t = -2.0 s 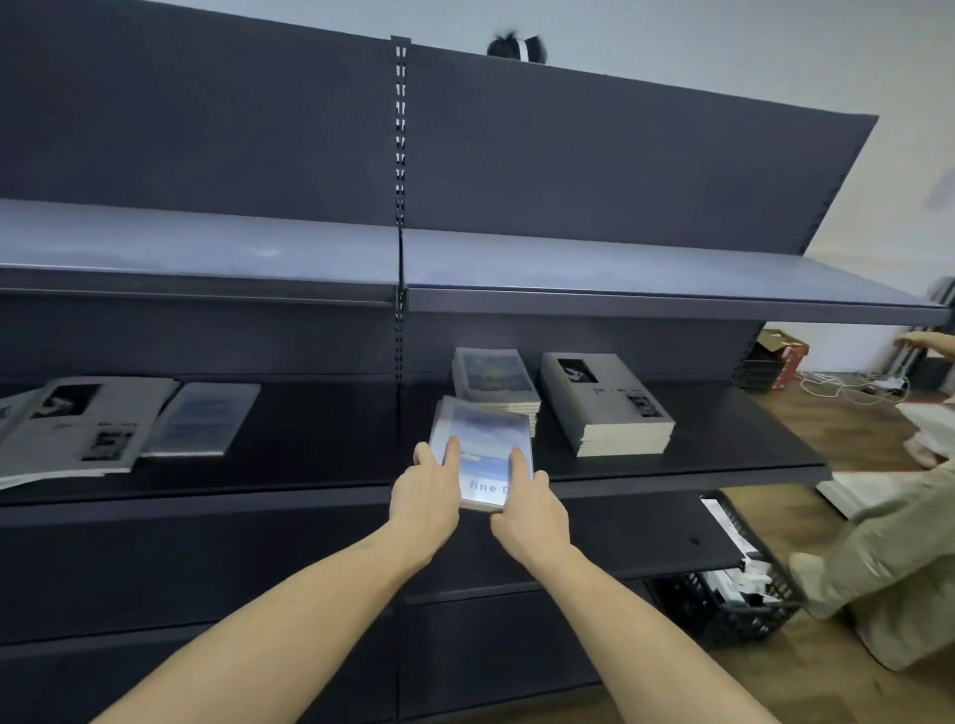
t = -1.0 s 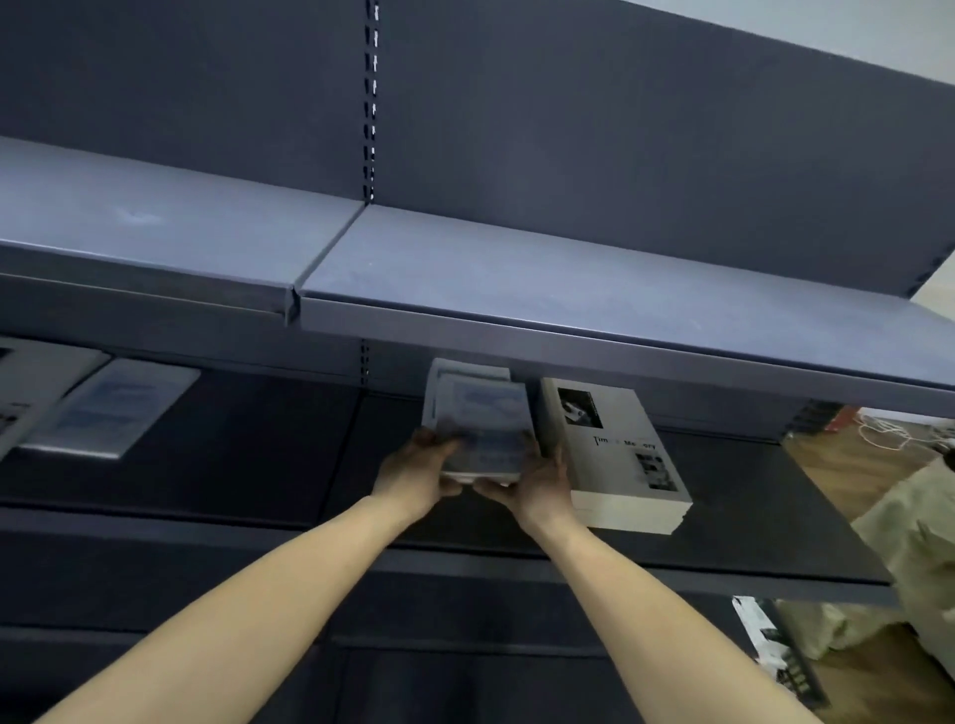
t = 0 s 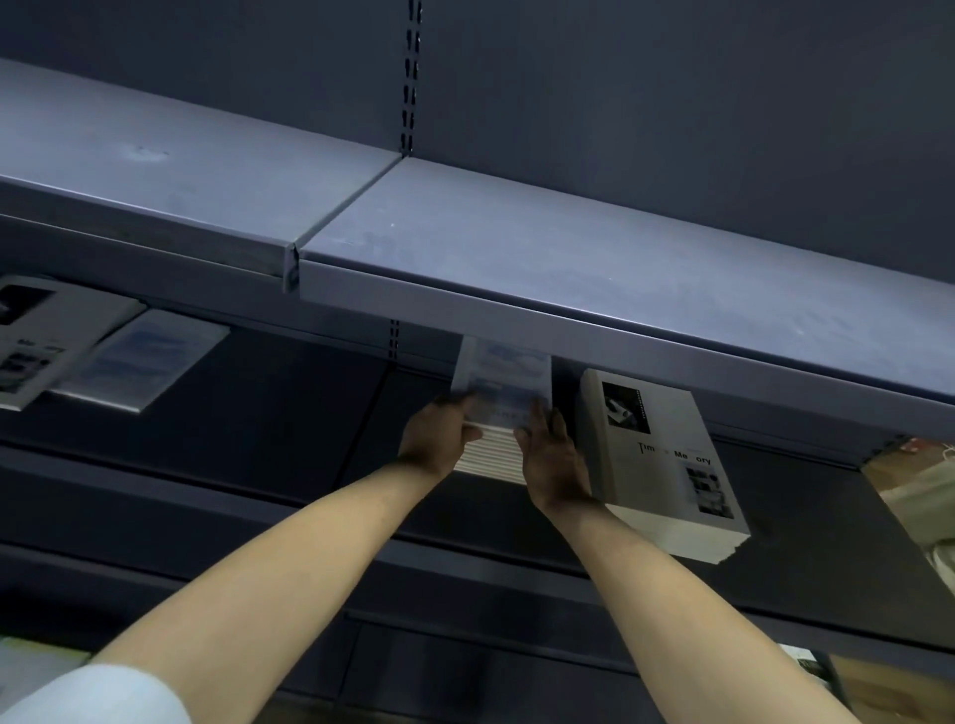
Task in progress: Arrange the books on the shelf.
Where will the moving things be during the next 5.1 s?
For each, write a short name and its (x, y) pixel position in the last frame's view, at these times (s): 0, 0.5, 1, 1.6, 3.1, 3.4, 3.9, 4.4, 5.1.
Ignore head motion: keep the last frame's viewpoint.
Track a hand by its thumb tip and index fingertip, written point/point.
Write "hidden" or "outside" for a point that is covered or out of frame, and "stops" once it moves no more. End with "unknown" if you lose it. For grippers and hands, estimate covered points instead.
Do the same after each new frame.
small blue book: (143, 360) (143, 360) (143, 360) (143, 360) (143, 360) (143, 360) (149, 379) (125, 398) (150, 436)
left hand: (477, 426)/(481, 391) (472, 418)/(480, 383) (450, 459)/(462, 399) (296, 541)/(301, 487) (74, 434)/(87, 404) (72, 405)/(73, 375) (112, 440)/(94, 377) (91, 471)/(71, 414) (70, 519)/(100, 438)
right hand: (519, 427)/(536, 395) (503, 469)/(532, 411) (495, 485)/(510, 422) (350, 547)/(357, 478) (128, 421)/(128, 392) (137, 395)/(136, 395) (158, 424)/(155, 421) (124, 478)/(118, 454) (175, 514)/(196, 444)

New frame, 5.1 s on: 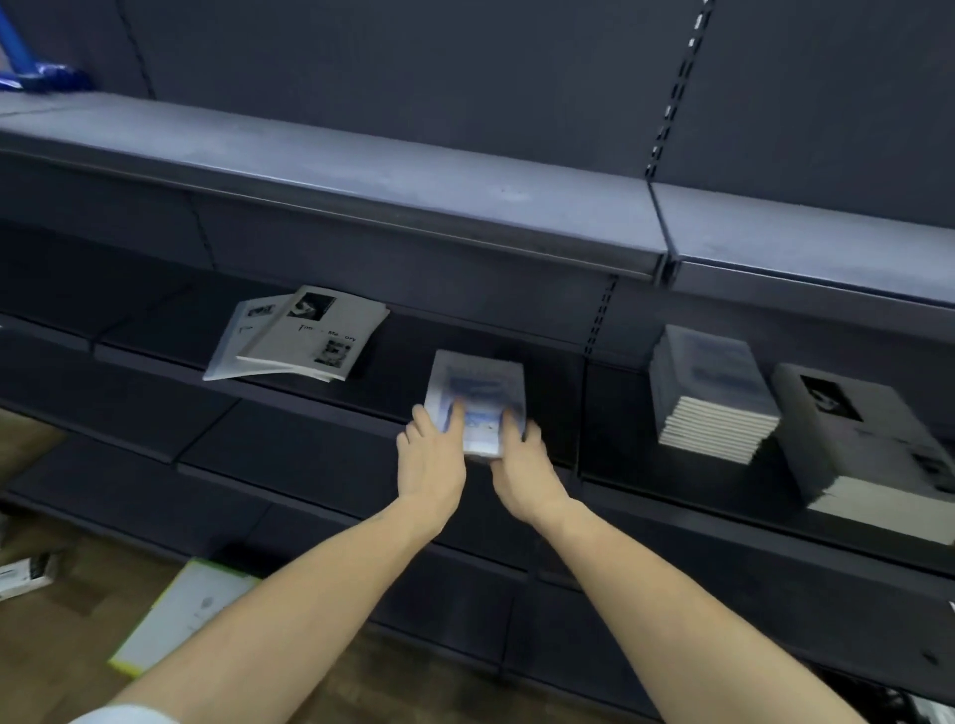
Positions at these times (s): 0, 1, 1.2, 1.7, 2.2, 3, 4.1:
small blue book: (476, 400) (719, 386) (726, 387) (722, 375) stops
left hand: (440, 454)/(454, 398) (706, 407)/(699, 379) (712, 418)/(719, 379) (737, 410)/(712, 367) (722, 403)/(735, 355) (536, 480)/(518, 422) (262, 435)/(254, 385)
right hand: (502, 458)/(509, 407) (771, 440)/(771, 382) (791, 447)/(792, 399) (746, 413)/(775, 378) (742, 406)/(756, 367) (572, 455)/(569, 408) (305, 414)/(305, 382)

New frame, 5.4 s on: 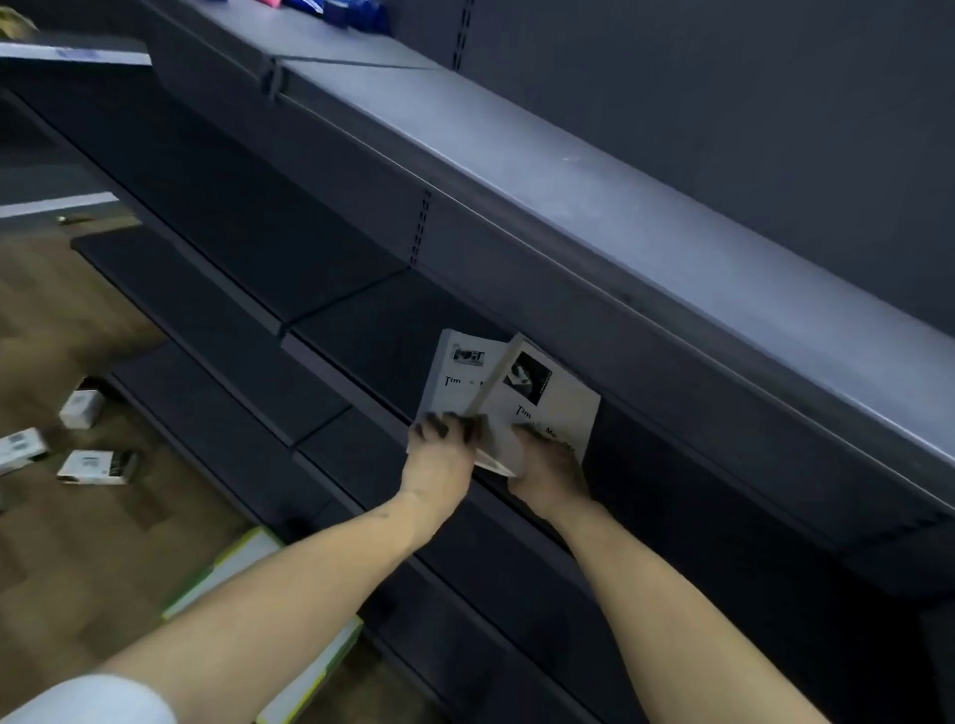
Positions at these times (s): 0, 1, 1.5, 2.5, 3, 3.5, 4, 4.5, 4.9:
beige notebook with two black photos: (534, 411) (663, 607) (733, 588) hidden hidden hidden hidden hidden hidden
white notebook with pale blue spine: (460, 381) (580, 544) (621, 540) (732, 614) (738, 613) (724, 589) (731, 591) (891, 688) outside
left hand: (440, 461)/(457, 432) (529, 643)/(592, 598) (563, 588)/(600, 556) (642, 689)/(685, 656) (659, 675)/(694, 634) (654, 621)/(683, 589) (652, 628)/(712, 596) outside/(870, 706) outside
right hand: (512, 479)/(514, 424) outside/(646, 688) outside/(754, 649) outside/(791, 677) (729, 720)/(746, 650) (709, 702)/(780, 630) (724, 698)/(803, 645) outside outside

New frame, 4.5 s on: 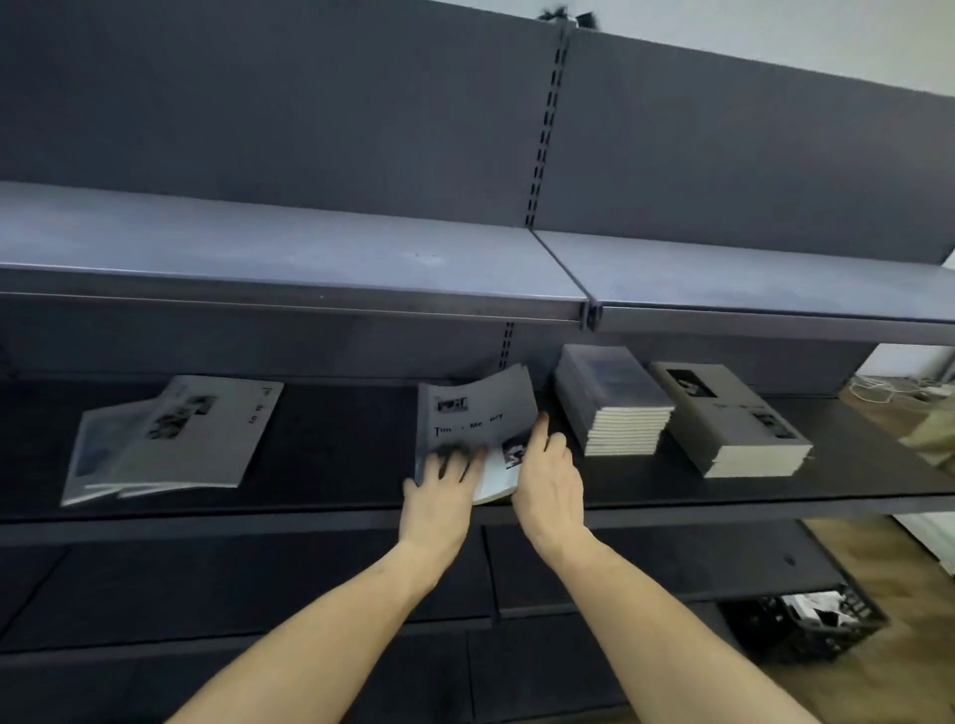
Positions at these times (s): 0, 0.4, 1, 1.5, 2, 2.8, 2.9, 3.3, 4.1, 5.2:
white notebook with pale blue spine: (476, 433) (588, 432) (741, 447) (731, 429) (730, 417) (722, 403) (721, 400) (718, 399) stops
left hand: (445, 512)/(474, 452) (558, 535)/(587, 477) (715, 521)/(744, 475) (766, 486)/(764, 442) (774, 476)/(759, 433) (778, 450)/(755, 418) (777, 445)/(756, 418) (780, 438)/(758, 418) (770, 436)/(750, 410) (690, 491)/(659, 463)
right hand: (538, 483)/(551, 416) (671, 496)/(691, 429) (822, 502)/(833, 460) (803, 480)/(803, 435) (791, 474)/(782, 417) (774, 441)/(769, 401) (773, 438)/(765, 399) (770, 442)/(758, 396) (765, 438)/(762, 398) (710, 485)/(687, 461)

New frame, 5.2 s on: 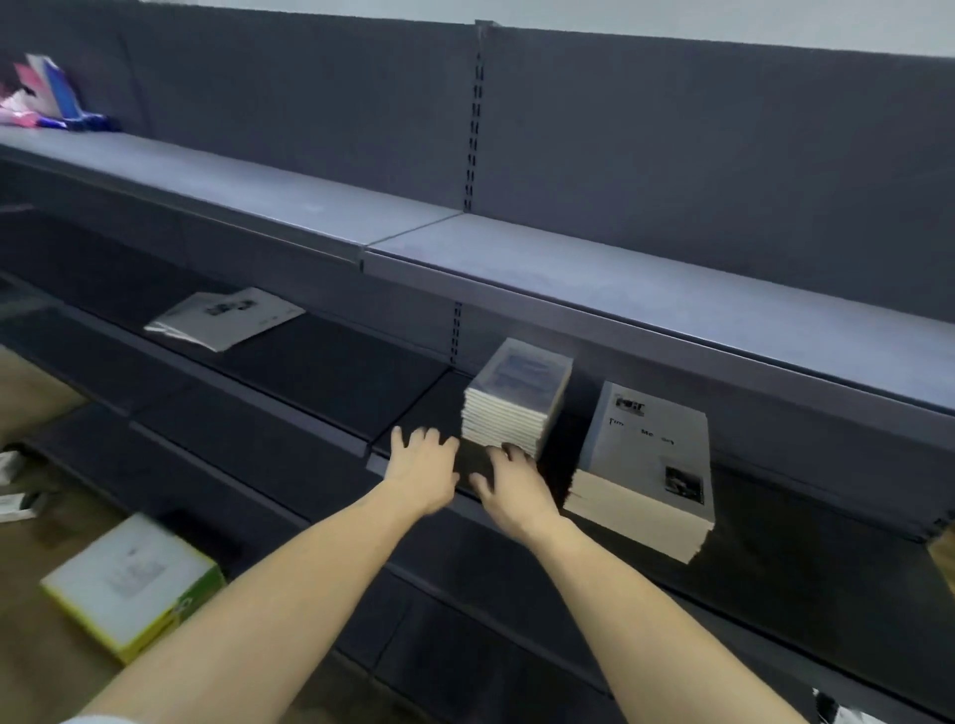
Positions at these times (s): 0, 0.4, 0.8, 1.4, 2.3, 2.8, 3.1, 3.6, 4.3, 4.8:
white notebook with photo collage: (234, 316) (234, 316) (234, 316) (234, 316) (225, 309) (238, 326) (249, 334) (288, 345) (436, 405) (580, 427)
left hand: (456, 471)/(451, 438) (310, 441)/(310, 412) (217, 400)/(222, 374) (172, 361)/(184, 342) (191, 343)/(197, 307) (204, 347)/(217, 323) (212, 353)/(234, 338) (230, 366)/(273, 337) (362, 416)/(416, 391) (536, 444)/(570, 421)
right hand: (475, 473)/(486, 452) (319, 454)/(336, 425) (231, 411)/(252, 386) (187, 352)/(203, 338) (198, 340)/(215, 324) (236, 355)/(246, 339) (248, 365)/(274, 330) (295, 397)/(313, 355) (446, 498)/(479, 437) (601, 517)/(621, 474)

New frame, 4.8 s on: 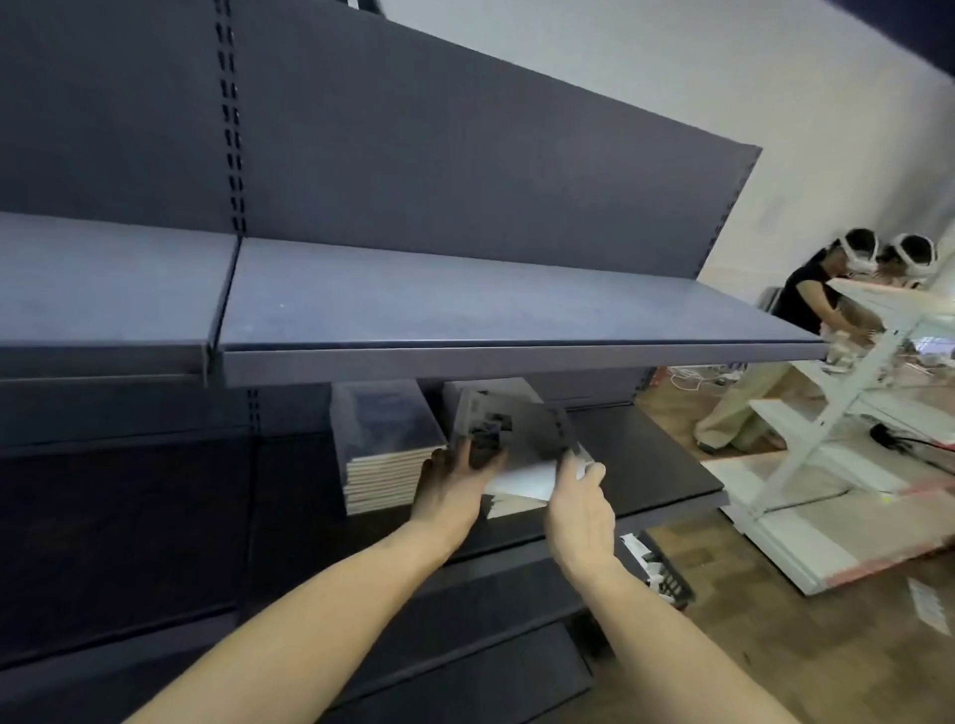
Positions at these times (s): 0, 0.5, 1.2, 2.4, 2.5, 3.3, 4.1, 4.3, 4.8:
white notebook with photo collage: (518, 443) (513, 433) (504, 430) (492, 424) (492, 424) (495, 419) (495, 419) hidden hidden
left hand: (491, 481)/(510, 443) (492, 461)/(500, 426) (532, 490)/(537, 453) (534, 471)/(529, 427) (536, 471)/(529, 428) (445, 498)/(439, 445) outside outside outside
right hand: (579, 510)/(569, 466) (577, 469)/(569, 435) (555, 501)/(575, 443) (541, 470)/(540, 429) (542, 471)/(541, 430) (473, 474)/(460, 449) outside outside outside

